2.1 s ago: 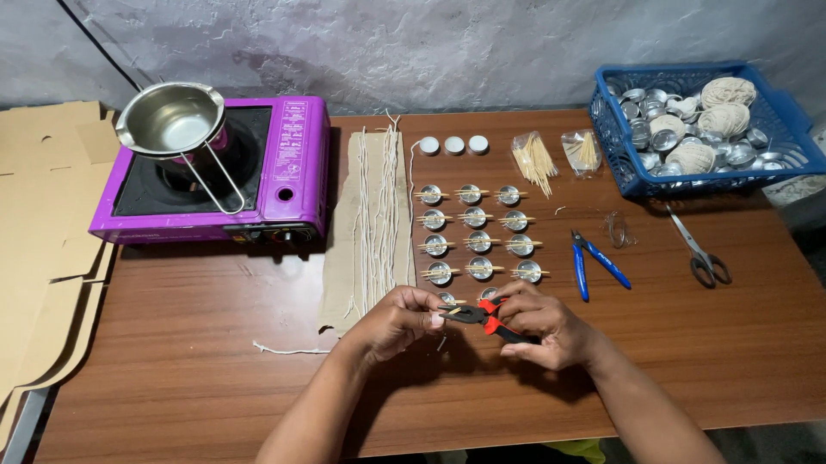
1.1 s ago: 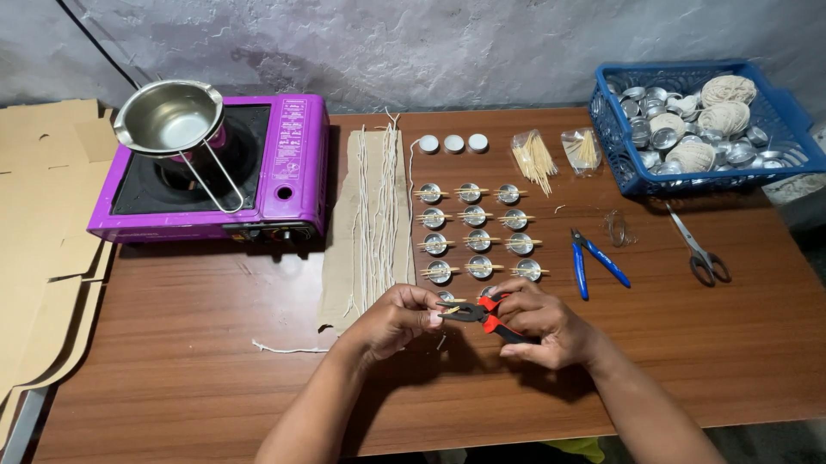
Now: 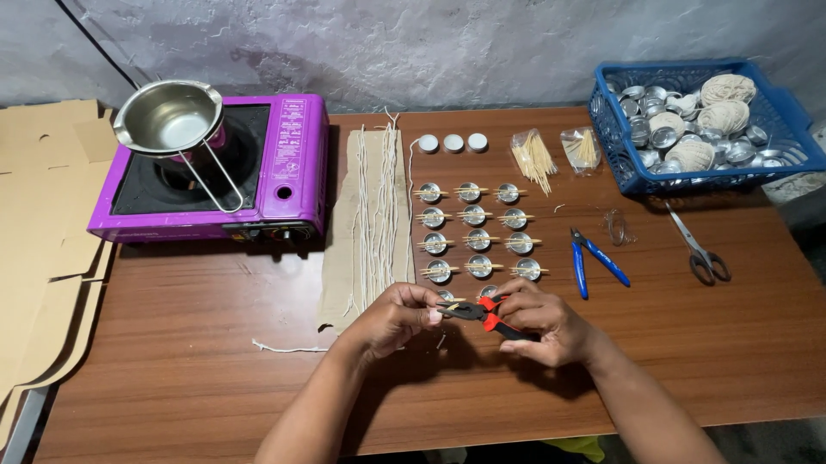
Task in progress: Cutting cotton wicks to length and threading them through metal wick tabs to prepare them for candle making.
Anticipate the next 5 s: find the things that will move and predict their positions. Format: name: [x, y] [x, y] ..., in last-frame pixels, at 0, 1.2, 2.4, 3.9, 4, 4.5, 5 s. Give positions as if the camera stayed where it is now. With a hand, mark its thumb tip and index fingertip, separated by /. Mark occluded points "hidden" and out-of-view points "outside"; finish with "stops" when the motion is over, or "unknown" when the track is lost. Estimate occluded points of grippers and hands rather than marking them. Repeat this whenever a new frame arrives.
wooden toothpick wick holder: [449, 307] [448, 305] [435, 280] stops
left hand: [442, 316]/[444, 311] [441, 316]/[444, 310] [442, 289]/[441, 284] stops

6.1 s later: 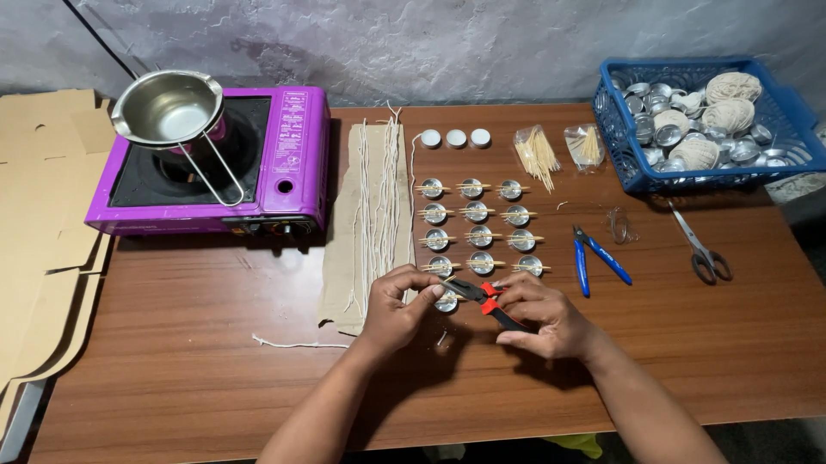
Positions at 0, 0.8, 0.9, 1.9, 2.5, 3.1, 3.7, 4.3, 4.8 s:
red and black needle-nose pliers: [489, 298] [490, 299] [490, 298] [490, 299] [530, 247] [600, 225] [601, 229] stops
wooden toothpick wick holder: [441, 281] [441, 281] [441, 281] [441, 281] [436, 277] [445, 280] [449, 288] [457, 307] [473, 296]
left hand: [443, 288]/[443, 283] [442, 288]/[443, 283] [441, 288]/[442, 282] [442, 288]/[443, 283] [437, 283]/[436, 275] [445, 288]/[445, 279] [443, 292]/[447, 283] [453, 309]/[455, 288] [426, 333]/[420, 328]
right hand: [495, 340]/[504, 329] [495, 340]/[504, 331] [495, 340]/[504, 328] [498, 339]/[509, 332] [533, 283]/[544, 283] [599, 244]/[610, 248] [601, 252]/[614, 253] [463, 307]/[456, 299] [482, 299]/[477, 295]

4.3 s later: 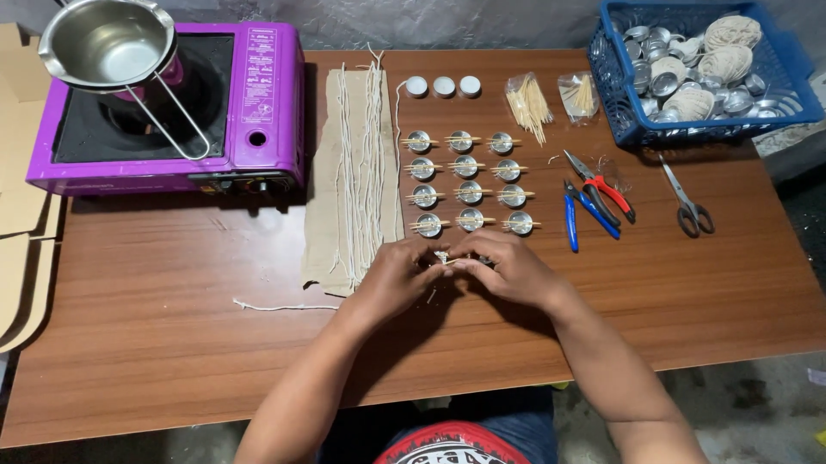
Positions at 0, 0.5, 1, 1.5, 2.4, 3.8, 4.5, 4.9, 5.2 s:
wooden toothpick wick holder: [450, 263] [466, 252] [485, 234] [492, 221] [467, 245] stops
short white wick with metal tab: [431, 295] [431, 295] hidden hidden [446, 242] stops
left hand: [446, 266]/[448, 244] [418, 290]/[411, 286] [425, 295]/[417, 290] [421, 302]/[417, 298] [447, 245]/[444, 236] [452, 254]/[449, 240] stops
right hand: [456, 263]/[449, 255] [475, 254]/[471, 251] [493, 237]/[489, 233] [501, 225]/[497, 219] [476, 251]/[474, 245] [482, 260]/[481, 257] stops

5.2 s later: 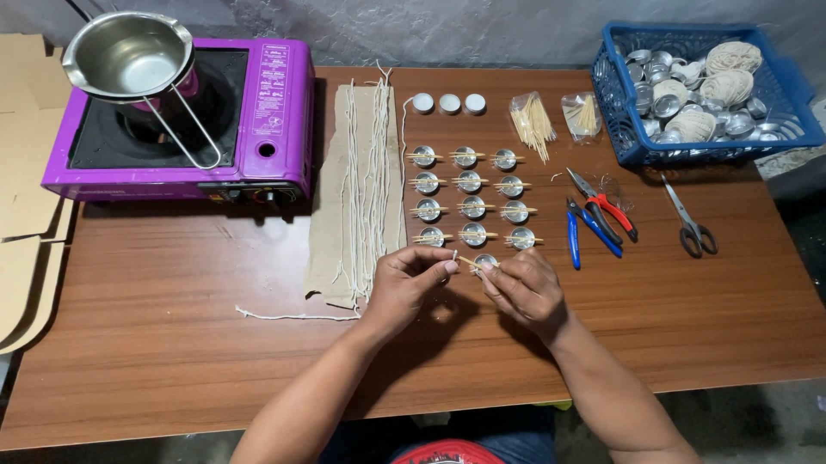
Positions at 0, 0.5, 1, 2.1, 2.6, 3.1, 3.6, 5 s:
left hand: [455, 264]/[451, 251] [457, 265]/[451, 253] [459, 267]/[453, 248] [458, 283]/[463, 270] stops

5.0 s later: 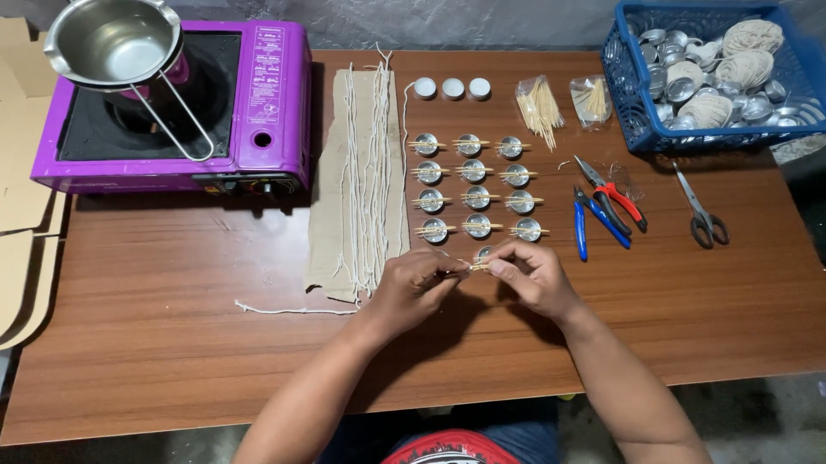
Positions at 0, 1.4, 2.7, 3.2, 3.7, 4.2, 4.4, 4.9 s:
short white wick with metal tab: hidden [468, 282] [464, 263] [466, 268] [466, 274] stops
right hand: [490, 267]/[483, 268] [481, 277]/[484, 283] [481, 264]/[478, 264] [482, 271]/[482, 265] [479, 278]/[478, 275] stops

